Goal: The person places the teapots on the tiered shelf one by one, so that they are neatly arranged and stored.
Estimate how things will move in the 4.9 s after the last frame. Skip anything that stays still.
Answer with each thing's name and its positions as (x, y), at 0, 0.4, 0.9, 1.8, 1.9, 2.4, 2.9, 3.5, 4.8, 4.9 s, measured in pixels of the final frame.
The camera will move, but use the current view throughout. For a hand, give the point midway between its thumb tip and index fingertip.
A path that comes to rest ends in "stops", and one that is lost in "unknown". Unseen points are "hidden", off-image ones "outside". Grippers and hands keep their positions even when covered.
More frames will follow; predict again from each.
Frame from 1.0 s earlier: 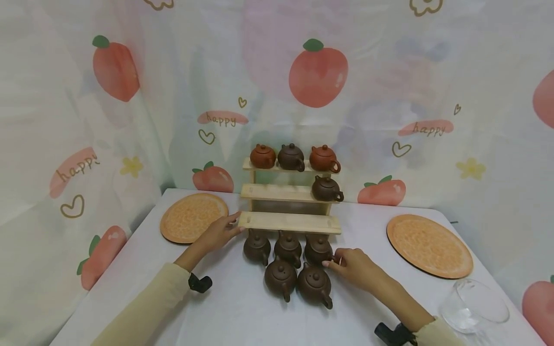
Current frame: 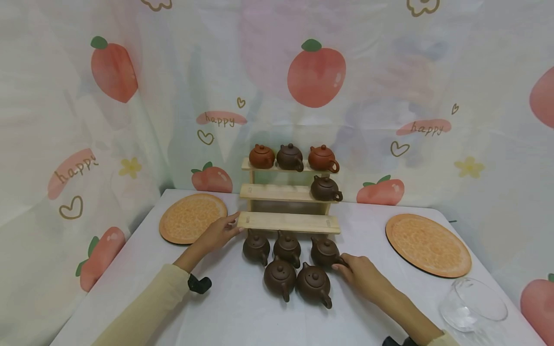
dark brown clay teapot: (325, 252) (325, 252) (322, 251) (313, 223) (311, 218) (297, 192) (291, 186) stops
right hand: (345, 268) (346, 268) (344, 266) (333, 238) (331, 232) (317, 207) (308, 196) (308, 197) (335, 307) (335, 306)

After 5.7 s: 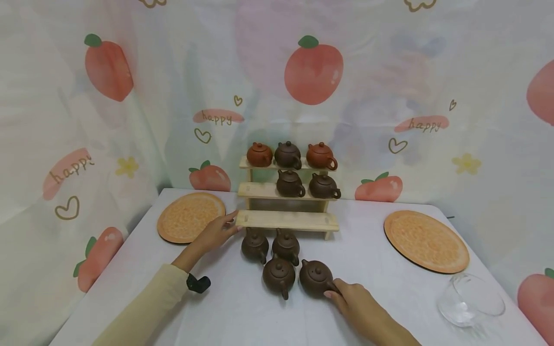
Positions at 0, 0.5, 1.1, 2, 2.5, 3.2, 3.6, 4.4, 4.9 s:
dark brown clay teapot: (316, 278) (321, 267) (320, 251) (282, 209) (263, 188) (259, 184) stops
right hand: (337, 295) (343, 284) (341, 265) (302, 224) (280, 201) (274, 190) (275, 202) (308, 262) (308, 260)

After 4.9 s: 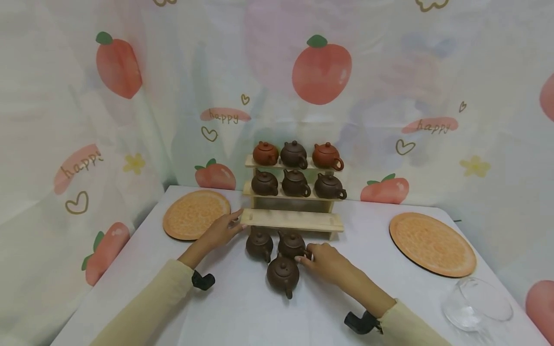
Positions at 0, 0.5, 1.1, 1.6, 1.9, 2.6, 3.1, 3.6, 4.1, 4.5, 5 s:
dark brown clay teapot: (292, 246) (293, 245) (316, 253) (327, 243) (329, 230) (331, 218) stops
right hand: (312, 260) (313, 260) (334, 268) (345, 259) (347, 247) (349, 233) (351, 236) (331, 274) (303, 302) (313, 290) (314, 290)

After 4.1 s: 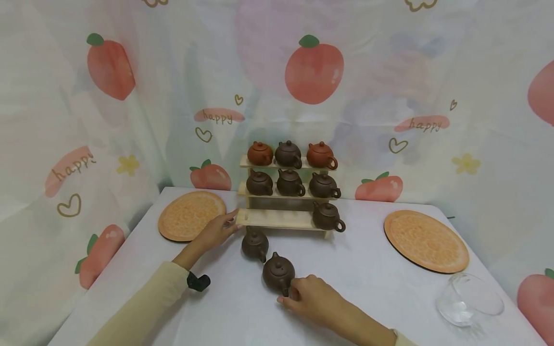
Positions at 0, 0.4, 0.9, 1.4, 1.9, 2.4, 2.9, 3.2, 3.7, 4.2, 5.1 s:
dark brown clay teapot: (279, 273) (282, 275) (283, 275) (293, 266) (294, 254) (293, 228) (289, 214) stops
right hand: (298, 301) (308, 288) (309, 289) (318, 279) (317, 267) (314, 244) (308, 228) (309, 228) (310, 229) (303, 254) (273, 260)

